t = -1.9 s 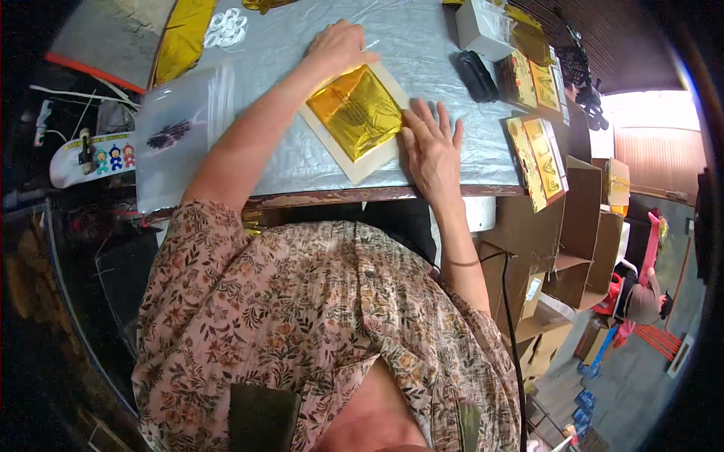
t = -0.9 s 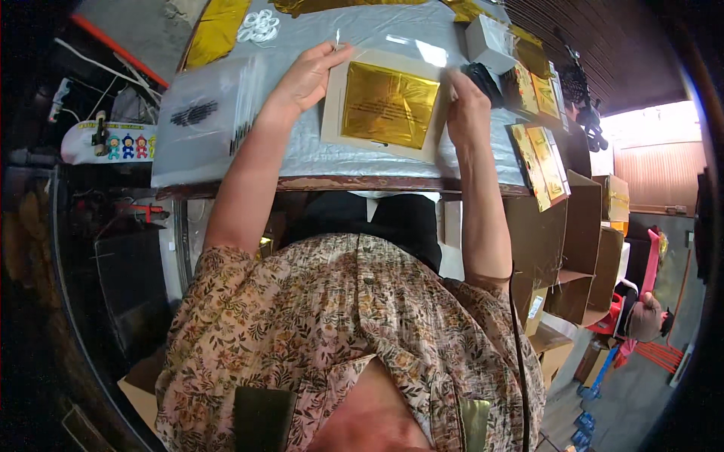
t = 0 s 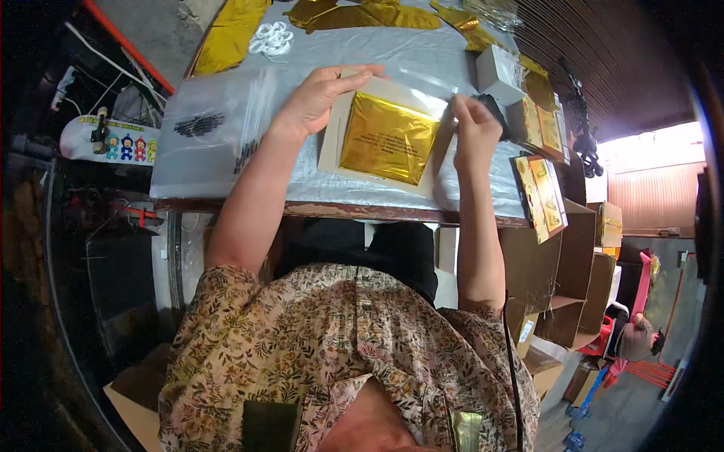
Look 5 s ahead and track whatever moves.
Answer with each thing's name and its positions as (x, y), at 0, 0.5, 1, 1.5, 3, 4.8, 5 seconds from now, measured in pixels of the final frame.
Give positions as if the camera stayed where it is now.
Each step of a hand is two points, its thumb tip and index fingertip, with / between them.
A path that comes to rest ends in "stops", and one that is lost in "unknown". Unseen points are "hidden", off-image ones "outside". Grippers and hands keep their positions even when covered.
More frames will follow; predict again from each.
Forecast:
clear bag with folded gold balloons and card: (389, 138) (385, 140) (398, 131) (390, 130) (389, 156) (387, 153) (383, 152)
thin adhesive liner strip: (428, 82) (368, 62) (528, 185) (580, 254) hidden hidden hidden
left hand: (368, 76)/(383, 73) (373, 75)/(387, 73) (370, 69)/(386, 69) (360, 66)/(370, 62) (348, 106)/(361, 102) (315, 120)/(341, 106) (331, 101)/(338, 89)
right hand: (454, 99)/(452, 95) (395, 78)/(389, 64) (466, 44)/(463, 42) (584, 281)/(583, 272) (425, 120)/(423, 116) (405, 145)/(434, 112) (402, 143)/(430, 111)

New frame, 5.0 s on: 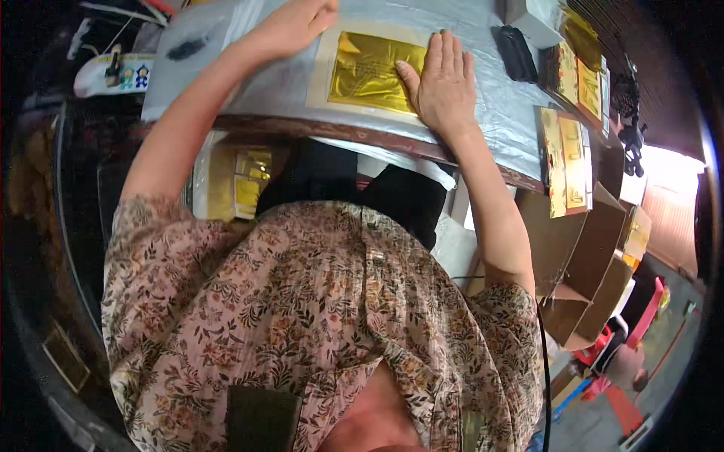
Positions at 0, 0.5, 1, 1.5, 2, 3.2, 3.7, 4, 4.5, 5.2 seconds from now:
clear bag with folded gold balloons and card: (377, 72) (382, 69) (267, 147) (244, 195) hidden hidden hidden hidden hidden hidden
left hand: (323, 18)/(335, 8) (380, 22)/(358, 12) (171, 137)/(176, 135) (239, 235)/(237, 233) (260, 170)/(266, 159) (282, 168)/(284, 149) (280, 178)/(283, 163) (257, 107)/(269, 98) outside outside
right hand: (399, 64)/(439, 35) (434, 36)/(454, 13) (365, 54)/(358, 40) (383, 187)/(377, 172) (442, 186)/(446, 161) (485, 101)/(495, 103) (563, 14)/(571, 19) outside outside outside

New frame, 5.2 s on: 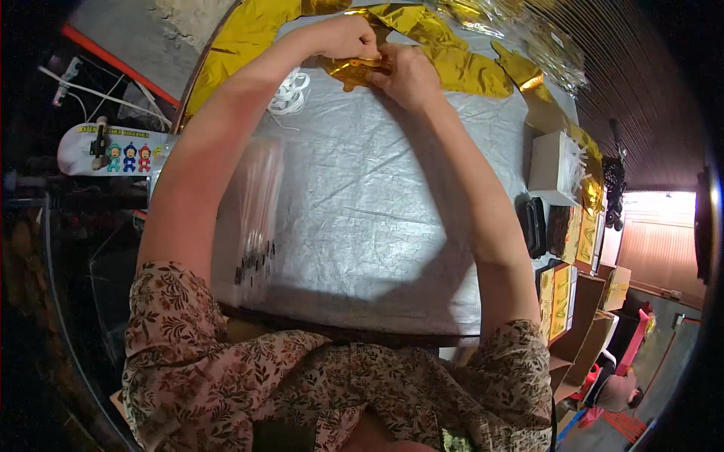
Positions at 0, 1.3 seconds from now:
gold foil letter A balloon: (430, 54) (472, 42)
left hand: (377, 57)/(368, 55) (437, 72)/(437, 26)
right hand: (374, 72)/(383, 54) outside/(529, 11)

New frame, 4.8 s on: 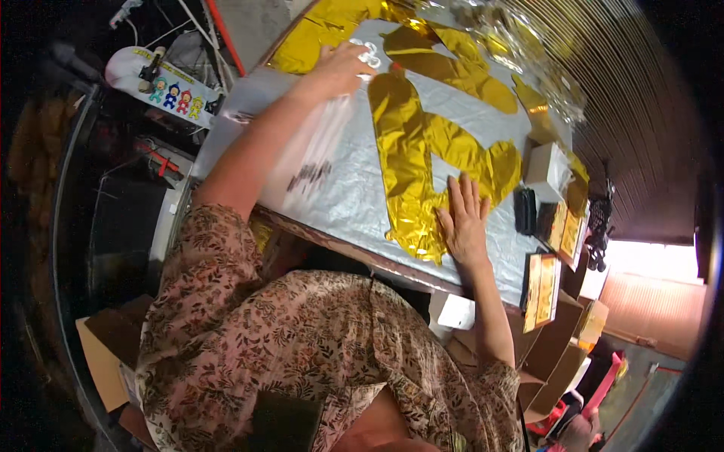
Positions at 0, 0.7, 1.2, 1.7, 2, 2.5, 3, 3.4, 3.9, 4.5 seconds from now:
gold foil letter L balloon: (326, 25) (323, 24) (326, 17) (323, 13) (322, 14) (322, 12) (320, 11) (322, 13) (319, 12) (324, 6)
left hand: (356, 81)/(372, 72) (295, 66)/(298, 53) (312, 43)/(305, 43) (292, 38)/(298, 30) (291, 39)/(297, 31) (299, 38)/(300, 36) (308, 39)/(302, 36) (309, 40)/(285, 21) (300, 44)/(285, 27) (299, 31)/(285, 22)
right hand: (442, 209)/(454, 179) (404, 93)/(407, 64) (321, 69)/(308, 49) (320, 44)/(314, 46) (319, 43)/(314, 48) (305, 48)/(307, 52) (325, 36)/(328, 41) (329, 35)/(332, 44) (319, 38)/(320, 40) (305, 47)/(308, 39)

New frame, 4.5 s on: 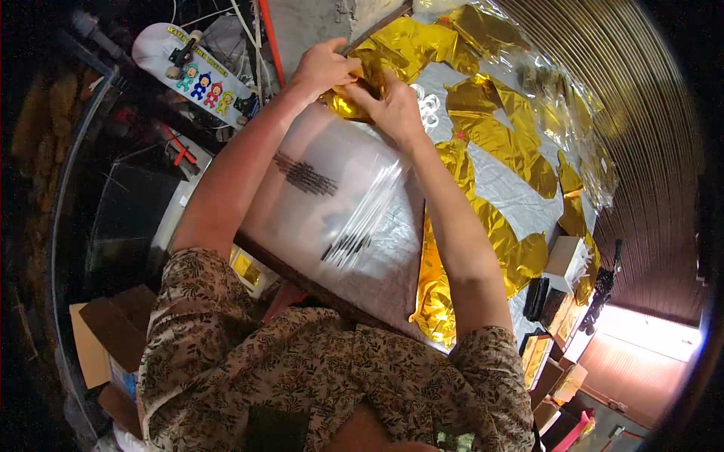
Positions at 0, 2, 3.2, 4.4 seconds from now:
gold foil letter L balloon: (398, 45) hidden (586, 362) (472, 261)
left hand: (360, 61)/(345, 44) (447, 85)/(450, 73) (445, 195)/(456, 174) (447, 193)/(457, 170)

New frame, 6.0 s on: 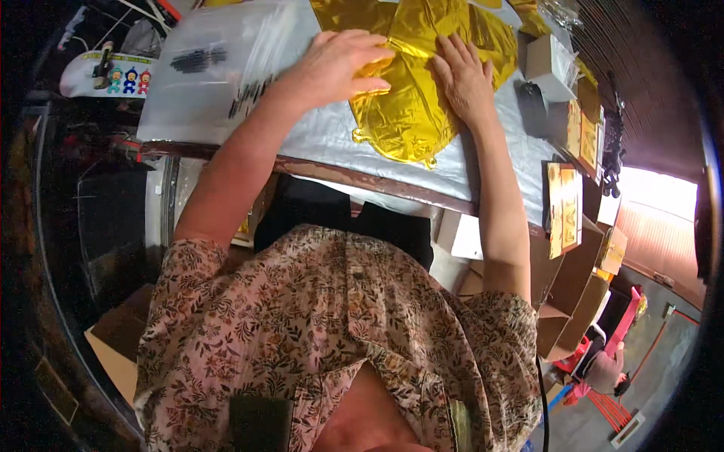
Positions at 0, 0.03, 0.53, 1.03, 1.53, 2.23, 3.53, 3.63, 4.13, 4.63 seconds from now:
left hand: (383, 81)/(388, 49) (381, 81)/(387, 50) (394, 78)/(402, 45) (397, 75)/(408, 43) (399, 75)/(407, 41) (402, 80)/(409, 46) (401, 78)/(409, 45) (401, 78)/(409, 45) (401, 96)/(410, 46) (387, 97)/(399, 57)

